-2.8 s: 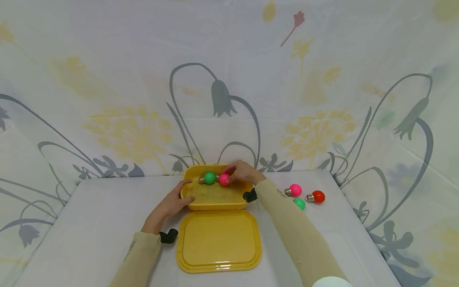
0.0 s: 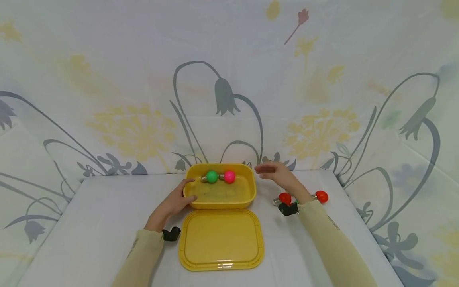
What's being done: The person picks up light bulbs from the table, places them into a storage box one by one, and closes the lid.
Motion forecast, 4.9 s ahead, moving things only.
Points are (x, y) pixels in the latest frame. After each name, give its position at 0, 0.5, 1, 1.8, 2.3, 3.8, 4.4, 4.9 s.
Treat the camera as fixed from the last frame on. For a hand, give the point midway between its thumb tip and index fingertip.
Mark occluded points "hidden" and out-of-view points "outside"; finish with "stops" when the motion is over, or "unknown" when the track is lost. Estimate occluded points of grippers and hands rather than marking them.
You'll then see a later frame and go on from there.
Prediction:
red light bulb: (283, 199) (283, 199) (283, 199) (283, 199) (284, 200) (282, 199) (282, 195) (280, 190)
right hand: (259, 171) (269, 176) (279, 183) (286, 191) (286, 194) (284, 198) (284, 195) (283, 189)

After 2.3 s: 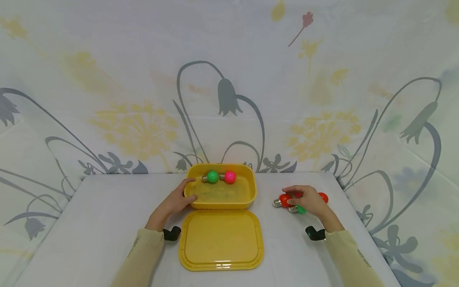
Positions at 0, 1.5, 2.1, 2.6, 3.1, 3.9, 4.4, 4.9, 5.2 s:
red light bulb: (284, 201) (282, 201) (282, 196) (281, 191) (278, 188) (272, 187) (266, 186) (260, 184) (257, 183)
right hand: (287, 195) (284, 199) (284, 196) (284, 190) (280, 188) (275, 185) (270, 184) (263, 182) (260, 181)

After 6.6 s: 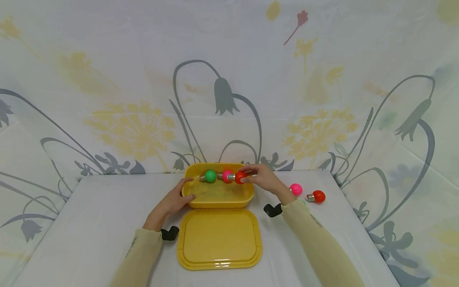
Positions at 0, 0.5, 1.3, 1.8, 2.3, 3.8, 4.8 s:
red light bulb: (239, 177) (235, 175) (230, 176) (227, 175) (221, 175) (211, 182) (207, 187)
right hand: (241, 175) (238, 174) (235, 173) (230, 173) (224, 172) (215, 180) (210, 183)

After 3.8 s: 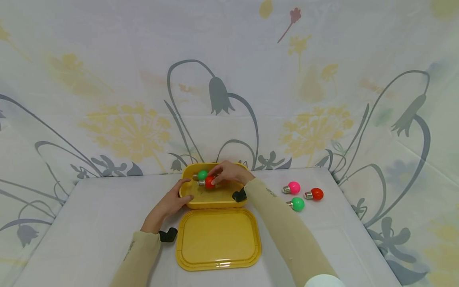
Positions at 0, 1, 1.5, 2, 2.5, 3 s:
red light bulb: (209, 183) (204, 187) (205, 187) (203, 189) (202, 194) (202, 194)
right hand: (213, 180) (208, 184) (208, 183) (210, 181) (213, 170) (225, 162)

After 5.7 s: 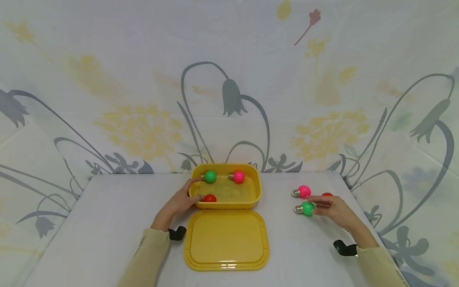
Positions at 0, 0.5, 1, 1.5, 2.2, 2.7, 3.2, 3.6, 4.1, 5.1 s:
green light bulb: (306, 208) (305, 209) (305, 209) (305, 210) (305, 210) (303, 210) (303, 211) (302, 210) (301, 209) (297, 209)
right hand: (310, 204) (307, 207) (307, 208) (306, 209) (306, 209) (305, 208) (305, 209) (304, 208) (303, 207) (299, 206)

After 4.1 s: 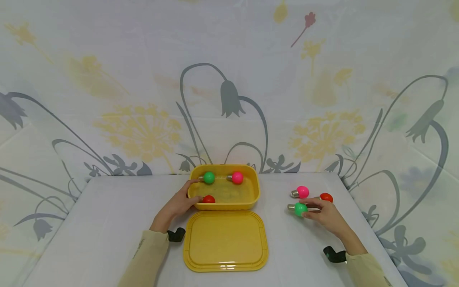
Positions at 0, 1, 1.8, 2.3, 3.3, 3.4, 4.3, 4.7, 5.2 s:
green light bulb: (299, 209) (295, 209) (291, 208) (284, 206) (279, 203) (277, 203) (271, 197) (267, 195) (262, 193)
right hand: (301, 208) (297, 207) (294, 206) (287, 204) (281, 201) (281, 201) (274, 196) (271, 194) (266, 192)

